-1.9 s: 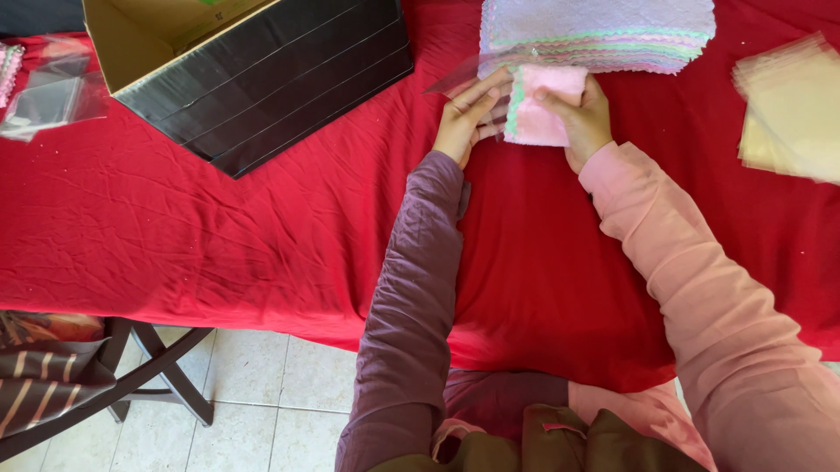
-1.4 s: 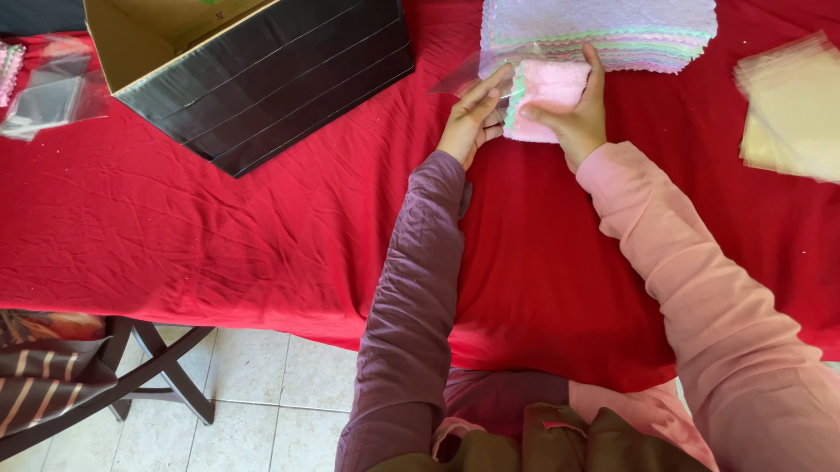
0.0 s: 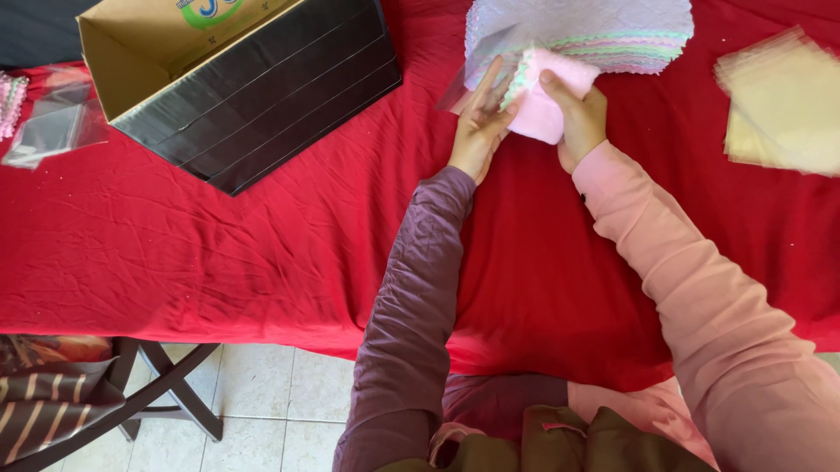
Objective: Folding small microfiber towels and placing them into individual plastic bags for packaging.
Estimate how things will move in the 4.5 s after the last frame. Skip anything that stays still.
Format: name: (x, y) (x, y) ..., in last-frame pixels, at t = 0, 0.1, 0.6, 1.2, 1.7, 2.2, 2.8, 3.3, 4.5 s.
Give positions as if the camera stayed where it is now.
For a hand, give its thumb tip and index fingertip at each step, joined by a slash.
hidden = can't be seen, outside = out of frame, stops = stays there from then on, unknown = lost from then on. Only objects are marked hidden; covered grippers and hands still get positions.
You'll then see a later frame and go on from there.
folded pink towel bundle with green edging: (549, 94) (543, 93) (530, 98) (517, 103) (512, 100) (507, 95) (503, 89) (495, 96) (493, 92)
clear plastic bag: (480, 73) (475, 73) (460, 71) (435, 62) (440, 58) (435, 55) (437, 52) (432, 58) (442, 56)
left hand: (517, 110)/(497, 59) (515, 108)/(493, 58) (501, 102)/(486, 57) (488, 98)/(490, 75) (499, 109)/(501, 81) (486, 100)/(496, 91) (492, 105)/(496, 87) (490, 108)/(500, 90) (506, 117)/(512, 94)
right hand: (544, 74)/(545, 69) (550, 66)/(536, 65) (551, 68)/(516, 61) (505, 108)/(512, 92) (534, 82)/(501, 86) (524, 95)/(510, 85) (526, 92)/(513, 93) (540, 82)/(502, 84) (525, 88)/(496, 97)

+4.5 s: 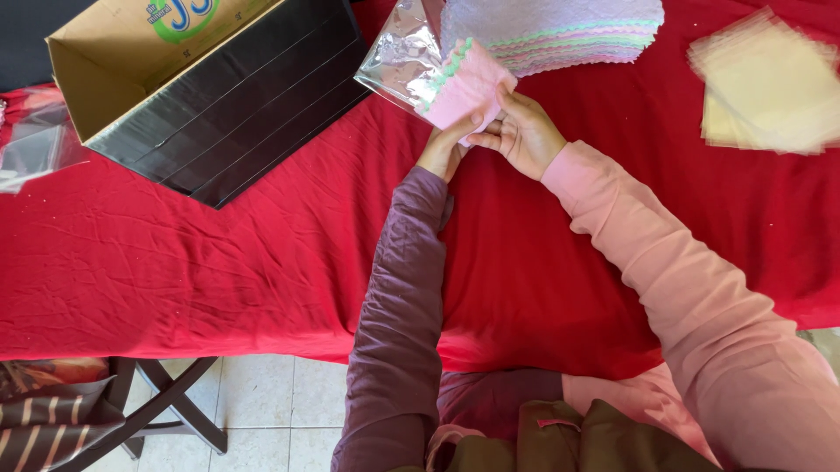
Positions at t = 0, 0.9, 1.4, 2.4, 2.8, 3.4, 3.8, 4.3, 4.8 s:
folded pink towel bundle with green edging: (469, 89) (468, 84) (474, 86) (464, 85) (464, 76) (464, 84) (462, 86) (474, 91) (437, 85)
clear plastic bag: (415, 56) (420, 59) (422, 60) (426, 59) (439, 56) (446, 62) (448, 67) (459, 75) (422, 74)
left hand: (482, 114)/(488, 90) (468, 99)/(467, 78) (472, 98)/(472, 79) (474, 98)/(462, 78) (487, 112)/(480, 86) (471, 93)/(472, 83) (450, 97)/(456, 81) (473, 94)/(471, 80) (435, 82)/(435, 73)
right hand: (499, 84)/(472, 95) (488, 107)/(481, 95) (480, 111)/(487, 88) (506, 94)/(484, 93) (505, 91)/(494, 97) (520, 80)/(479, 80) (533, 68)/(469, 78) (538, 65)/(468, 67) (502, 92)/(462, 84)

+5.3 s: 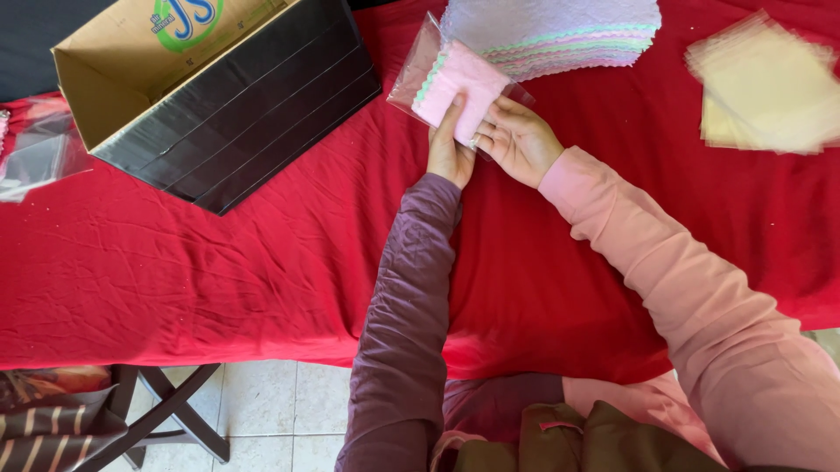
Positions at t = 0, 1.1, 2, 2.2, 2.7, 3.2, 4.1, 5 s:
folded pink towel bundle with green edging: (459, 90) (481, 81) (493, 75) (503, 74) (506, 72) (487, 114) (496, 111) (492, 96)
clear plastic bag: (453, 84) (487, 92) (498, 57) (508, 50) (510, 54) (482, 88) (493, 85) (489, 71)
left hand: (463, 92)/(461, 86) (451, 93)/(456, 81) (467, 100)/(465, 87) (443, 97)/(446, 90) (451, 98)/(453, 101) (465, 96)/(462, 86) (468, 98)/(467, 83) (451, 92)/(458, 86)
right hand: (491, 106)/(471, 89) (516, 78)/(487, 65) (518, 74)/(512, 59) (528, 68)/(523, 56) (531, 62)/(529, 60) (504, 98)/(513, 88) (520, 71)/(517, 78) (502, 89)/(504, 77)

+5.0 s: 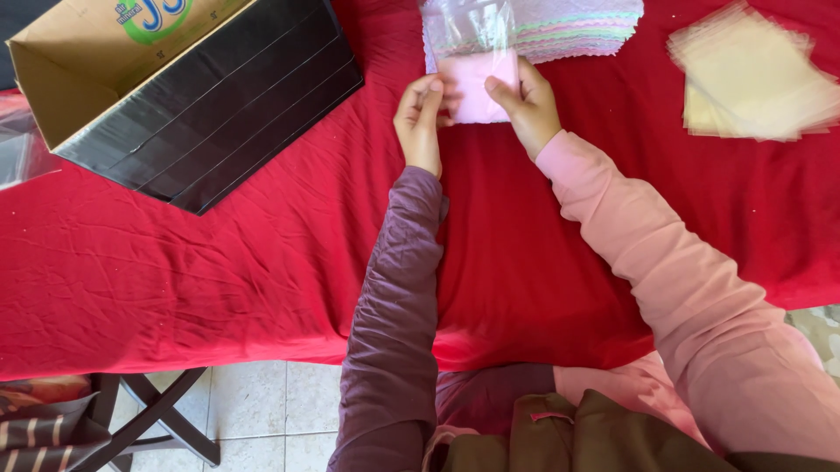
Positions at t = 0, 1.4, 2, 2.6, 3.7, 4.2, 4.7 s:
folded pink towel bundle with green edging: (478, 88) (470, 106) (468, 86) (475, 97) (471, 108) (470, 107) (472, 91)
clear plastic bag: (474, 62) (458, 78) (460, 55) (473, 66) (464, 78) (469, 73) (471, 64)
left hand: (436, 85)/(442, 78) (417, 85)/(430, 93) (436, 89)/(451, 75) (412, 88)/(432, 83) (423, 93)/(435, 107) (409, 88)/(438, 106) (422, 91)/(441, 85)
right hand: (488, 81)/(489, 69) (510, 65)/(513, 80) (475, 98)/(485, 75) (497, 85)/(499, 86) (500, 73)/(511, 96) (511, 70)/(514, 94) (487, 84)/(497, 91)

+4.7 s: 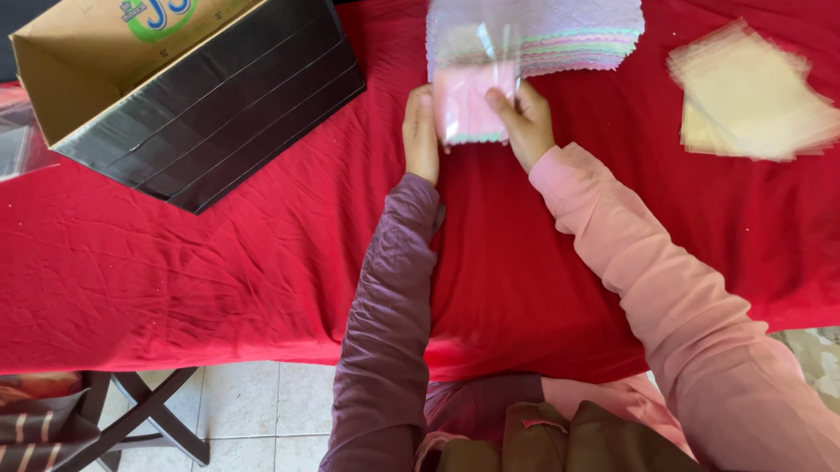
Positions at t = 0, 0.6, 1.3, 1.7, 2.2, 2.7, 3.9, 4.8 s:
folded pink towel bundle with green edging: (474, 102) outside hidden hidden hidden hidden hidden hidden
clear plastic bag: (474, 76) outside hidden hidden hidden hidden hidden hidden
lavender microfiber towel: (541, 14) (541, 14) (541, 14) (541, 14) outside (536, 1) (488, 67) (477, 148)
left hand: (425, 100)/(443, 95) (377, 22)/(373, 14) (438, 54)/(434, 47) (442, 61)/(445, 48) (439, 53)/(446, 38) (442, 63)/(443, 43) (390, 139)/(396, 134) (390, 196)/(390, 184)
right hand: (490, 96)/(499, 103) (544, 66)/(512, 77) (540, 70)/(507, 84) (546, 69)/(511, 84) (543, 71)/(510, 87) (544, 70)/(534, 64) (568, 98)/(563, 91) (529, 160)/(535, 153)

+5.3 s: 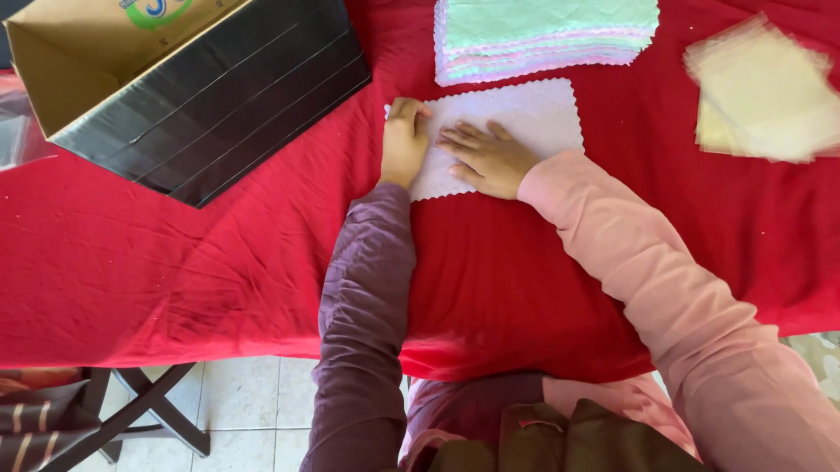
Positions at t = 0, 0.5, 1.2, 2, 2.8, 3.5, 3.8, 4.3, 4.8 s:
left hand: (418, 117)/(428, 115) (415, 125)/(429, 127) (387, 96)/(386, 82) (443, 97)/(440, 82) (429, 111)/(410, 93) (514, 134)/(513, 111) (479, 123)/(470, 100) (418, 116)/(394, 97) (396, 128)/(385, 129)
right hand: (450, 167)/(439, 144) (509, 103)/(507, 77) (537, 71)/(523, 44) (443, 140)/(438, 120) (575, 93)/(585, 67) (514, 131)/(508, 101) (520, 121)/(523, 92) (564, 89)/(578, 61) (564, 93)/(577, 83)

